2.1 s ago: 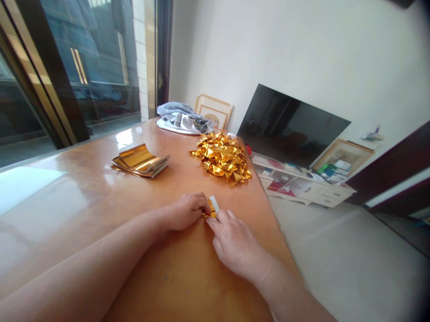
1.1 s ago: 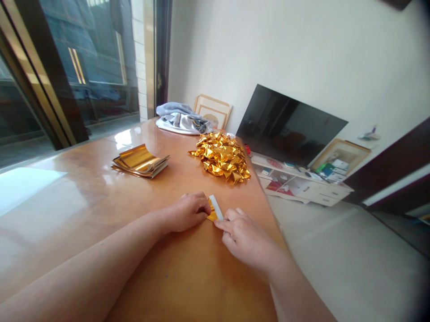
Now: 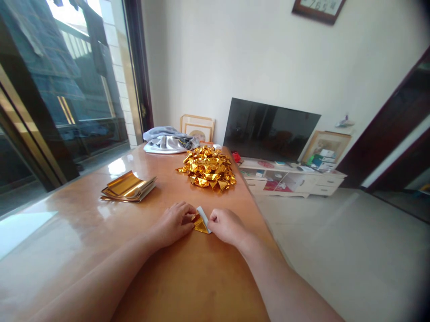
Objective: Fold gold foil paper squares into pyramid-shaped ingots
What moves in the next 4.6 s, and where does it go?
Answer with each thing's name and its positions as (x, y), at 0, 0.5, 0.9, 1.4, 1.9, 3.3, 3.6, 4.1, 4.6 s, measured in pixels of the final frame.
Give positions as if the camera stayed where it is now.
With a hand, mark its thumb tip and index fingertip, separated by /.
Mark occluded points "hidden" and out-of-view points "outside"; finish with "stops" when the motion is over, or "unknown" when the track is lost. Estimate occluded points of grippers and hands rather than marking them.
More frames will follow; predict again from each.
folded gold foil paper: (202, 221) (201, 211) (197, 206) (195, 208) (194, 210) (197, 211) (196, 212) (194, 215) (193, 214)
left hand: (192, 225)/(196, 219) (196, 210)/(198, 207) (193, 208)/(193, 211) (195, 213)/(198, 210) (199, 215)/(202, 215) (198, 213)/(202, 217) (198, 214)/(201, 218) (194, 211)/(198, 217) (191, 207)/(194, 216)
right hand: (212, 225)/(214, 229) (212, 215)/(213, 217) (214, 206)/(210, 204) (203, 209)/(203, 211) (201, 211)/(203, 213) (204, 213)/(203, 210) (203, 213)/(199, 209) (203, 214)/(197, 208) (203, 215)/(195, 208)

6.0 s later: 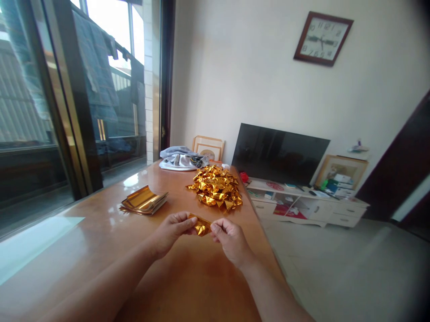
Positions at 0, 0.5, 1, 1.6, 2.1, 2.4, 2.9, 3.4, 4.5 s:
folded gold foil paper: (202, 227) (202, 227) (176, 265) outside hidden hidden hidden hidden hidden
left hand: (198, 220)/(199, 228) (195, 221)/(198, 224) (158, 267)/(166, 268) unknown
right hand: (214, 225)/(212, 231) (215, 226)/(214, 233) (195, 255)/(199, 265) outside unknown

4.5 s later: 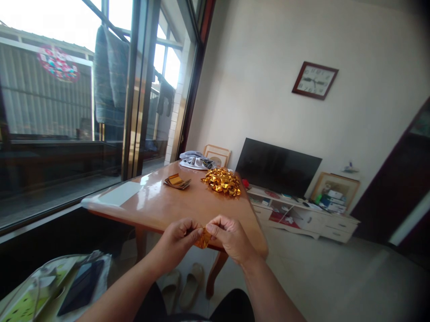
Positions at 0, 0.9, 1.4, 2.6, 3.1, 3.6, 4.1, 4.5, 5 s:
folded gold foil paper: (204, 237) (205, 237) (206, 225) (206, 239) (207, 234) (204, 233) (203, 230) stops
left hand: (203, 231)/(202, 237) (197, 235)/(201, 223) (190, 217)/(193, 217) (203, 229)/(201, 237) (200, 222)/(201, 229) (202, 223)/(201, 228) stops
right hand: (208, 227)/(209, 231) (214, 226)/(215, 232) (220, 217)/(219, 223) (208, 230)/(207, 236) (211, 225)/(210, 231) stops

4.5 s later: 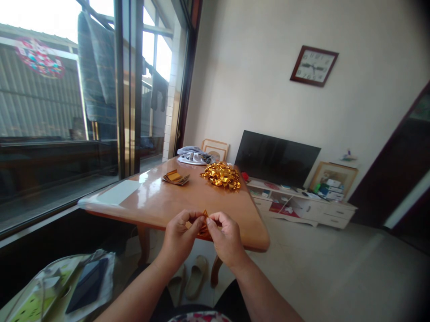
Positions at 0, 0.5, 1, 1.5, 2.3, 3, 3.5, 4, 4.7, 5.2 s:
folded gold foil paper: (204, 224) (204, 225) (204, 223) (203, 223) (202, 226) (201, 230) (201, 237) (201, 236) (195, 225) (190, 225)
left hand: (204, 219)/(203, 217) (204, 219)/(202, 220) (203, 217)/(201, 219) (203, 217)/(203, 217) (203, 214)/(201, 220) (202, 218)/(203, 216) (201, 220)/(199, 223) (202, 218)/(200, 226) (194, 210)/(191, 216) (185, 210)/(184, 212)

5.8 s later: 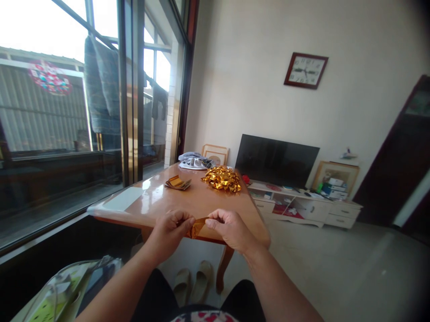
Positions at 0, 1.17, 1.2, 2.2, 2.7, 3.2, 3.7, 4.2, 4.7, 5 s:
folded gold foil paper: (201, 229) (199, 223) stops
left hand: (196, 221)/(192, 228) (197, 222)/(197, 224) (197, 222)/(197, 223) (200, 224)/(202, 222) (199, 224)/(201, 222) (201, 225)/(203, 223) (203, 225)/(203, 224) (200, 223)/(202, 222) stops
right hand: (207, 222)/(208, 226) (212, 216)/(209, 217) (211, 216)/(208, 217) (209, 217)/(206, 217) (208, 218)/(207, 215) (209, 217)/(207, 217) (210, 218)/(208, 219) (210, 218)/(209, 216) (210, 216)/(207, 217) (207, 217)/(205, 218)

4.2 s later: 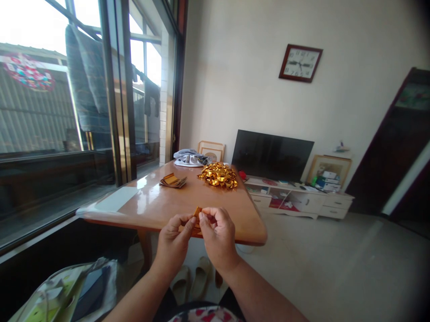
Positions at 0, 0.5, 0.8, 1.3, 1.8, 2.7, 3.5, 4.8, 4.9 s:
folded gold foil paper: (198, 221) (197, 220) (197, 221) (201, 226) (200, 230) (204, 231) (193, 231) (178, 230) (177, 230)
left hand: (195, 222)/(197, 220) (197, 223)/(198, 222) (195, 222)/(196, 220) (199, 225)/(200, 225) (199, 224)/(200, 228) (199, 231)/(203, 224) (179, 233)/(185, 225) (169, 238)/(175, 234) (169, 238)/(176, 233)
right hand: (206, 216)/(204, 214) (205, 214)/(202, 215) (202, 215)/(200, 216) (204, 212)/(204, 216) (206, 215)/(204, 218) (209, 214)/(209, 220) (204, 212)/(204, 218) (188, 220)/(188, 220) (187, 221)/(188, 221)

